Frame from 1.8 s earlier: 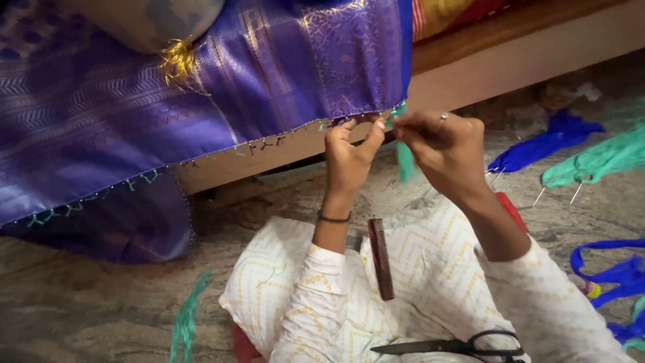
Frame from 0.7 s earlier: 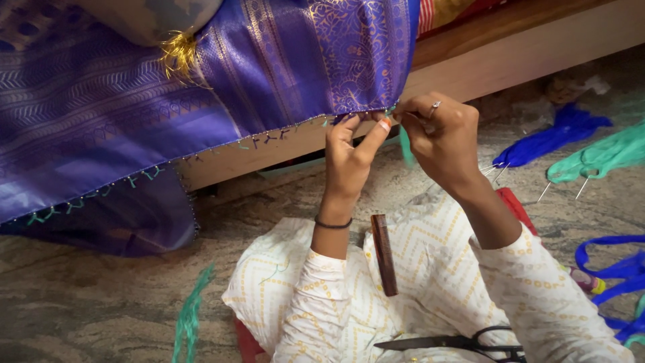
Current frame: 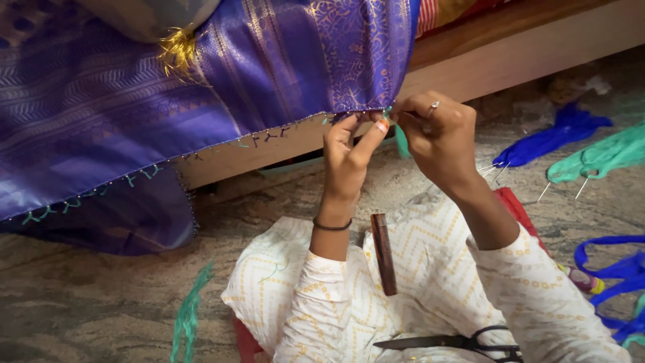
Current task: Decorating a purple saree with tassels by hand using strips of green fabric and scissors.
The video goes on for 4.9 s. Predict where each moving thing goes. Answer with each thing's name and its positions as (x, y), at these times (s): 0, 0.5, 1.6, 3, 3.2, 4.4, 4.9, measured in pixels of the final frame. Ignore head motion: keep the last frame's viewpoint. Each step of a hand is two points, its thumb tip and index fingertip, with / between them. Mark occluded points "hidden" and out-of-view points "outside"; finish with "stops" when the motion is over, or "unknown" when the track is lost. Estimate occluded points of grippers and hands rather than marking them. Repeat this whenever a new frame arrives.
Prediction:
green thread tassel: (402, 141) (402, 137) (378, 135) (382, 154) (392, 159) (392, 70) (392, 63)
left hand: (382, 124)/(386, 120) (384, 125)/(387, 121) (392, 125)/(376, 98) (377, 112)/(395, 116) (382, 116)/(403, 101) (380, 112)/(400, 117) (381, 120)/(400, 117)
right hand: (400, 112)/(398, 109) (399, 111)/(394, 107) (396, 108)/(392, 107) (398, 85)/(388, 82) (404, 80)/(393, 77) unknown

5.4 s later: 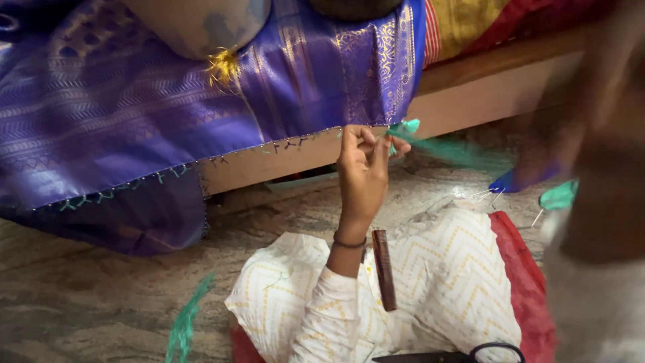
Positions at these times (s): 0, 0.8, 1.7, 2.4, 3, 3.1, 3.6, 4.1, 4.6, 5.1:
green thread tassel: (438, 148) (390, 152) (408, 179) (381, 147) (394, 170) (392, 165) (391, 155) (390, 159) (393, 151) (385, 154)
brown comb: (384, 270) (384, 270) (384, 270) (384, 270) (384, 270) (384, 270) (375, 266) (451, 203) (493, 131) (449, 123)
left hand: (385, 134)/(376, 140) (387, 148)/(378, 160) (388, 134)/(398, 131) (377, 139)/(390, 138) (386, 133)/(397, 128) (392, 126)/(403, 122) (389, 123)/(404, 123) (386, 123)/(402, 123) (390, 118)/(405, 121) (382, 118)/(395, 123)

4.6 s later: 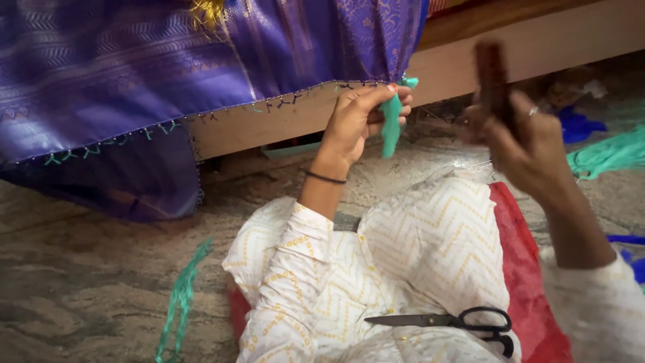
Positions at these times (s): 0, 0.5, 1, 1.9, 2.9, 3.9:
green thread tassel: (391, 124) (383, 129) (385, 128) (378, 123) (384, 131) (372, 143)
brown comb: (496, 96) (448, 86) (430, 107) (441, 105) (431, 243) (382, 265)
left hand: (388, 88)/(404, 92) (380, 90)/(395, 95) (381, 89)/(394, 95) (383, 91)/(387, 82) (387, 110)/(394, 105) (379, 101)/(387, 99)
right hand: (476, 130)/(476, 119) (439, 103)/(419, 100) (447, 117)/(415, 107) (428, 99)/(410, 95) (426, 220)/(416, 216) (377, 116)/(367, 109)

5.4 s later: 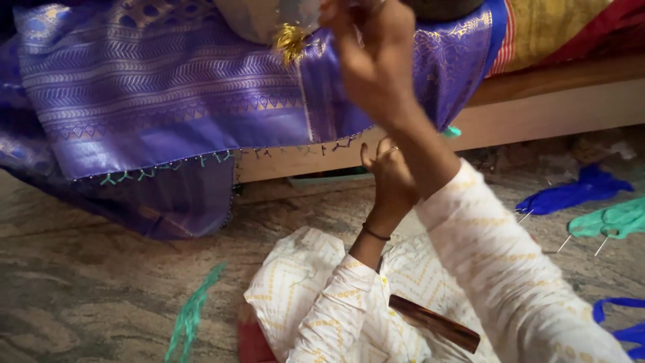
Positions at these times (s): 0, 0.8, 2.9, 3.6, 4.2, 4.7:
green thread tassel: hidden (430, 139) (425, 135) (422, 166) (423, 160) (430, 143)
gold thread strand: hidden hidden hidden (433, 140) (432, 142) (446, 149)
left hand: (436, 156)/(423, 147) (435, 140)/(431, 139) (431, 138)/(430, 138) (428, 141)/(428, 140) (430, 152)/(432, 148) (434, 148)/(437, 148)

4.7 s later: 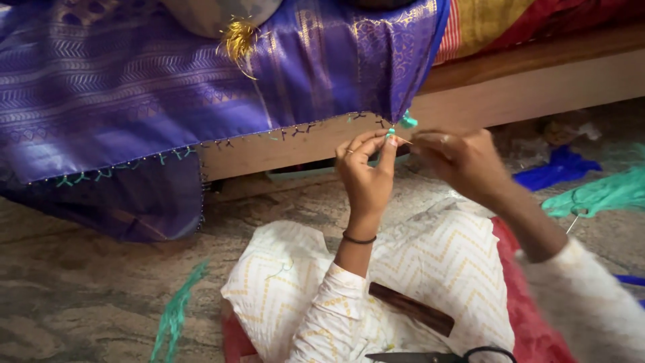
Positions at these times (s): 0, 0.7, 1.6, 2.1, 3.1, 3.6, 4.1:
green thread tassel: (390, 136) (389, 137) (385, 136) (381, 134) (397, 159) stops
gold thread strand: (405, 141) (393, 137) (389, 134) (388, 134) (401, 135) (403, 132) (405, 129)
left hand: (394, 141)/(397, 140) (390, 142)/(393, 140) (388, 138)/(389, 132) (385, 139)/(386, 138) (402, 138)/(400, 143) (406, 140)/(404, 125) (401, 132)/(401, 124)
right hand: (418, 151)/(412, 139) (399, 145)/(391, 131) (401, 132)/(393, 122) (399, 142)/(396, 135) (414, 132)/(408, 131) (413, 125)/(410, 125) (418, 125)/(421, 123)

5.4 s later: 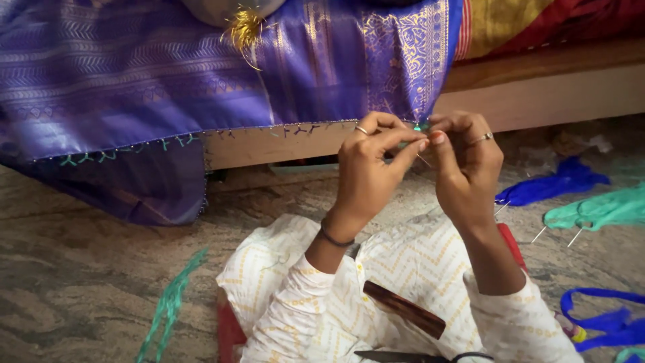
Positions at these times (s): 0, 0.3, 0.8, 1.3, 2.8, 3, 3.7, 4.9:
green thread tassel: (418, 130) (409, 146) (409, 146) (409, 146) (409, 146) (409, 146) (449, 137) (462, 162)
black scissors: (436, 359) (436, 359) (436, 359) (436, 359) (436, 359) (436, 359) (436, 359) outside
gold thread strand: (422, 157) (422, 139) (418, 129) (421, 125) (438, 125) (437, 124) (434, 132) (428, 134)
left hand: (421, 141)/(419, 131) (409, 129)/(406, 126) (411, 128)/(408, 127) (396, 114)/(394, 120) (380, 141)/(365, 159) (416, 131)/(413, 126) (429, 129)/(425, 126) (419, 140)/(419, 141)
right hand: (439, 133)/(437, 128) (431, 126)/(430, 117) (424, 133)/(432, 125) (445, 131)/(447, 132) (463, 121)/(464, 120) (455, 128)/(456, 127) (447, 142)/(448, 140) outside

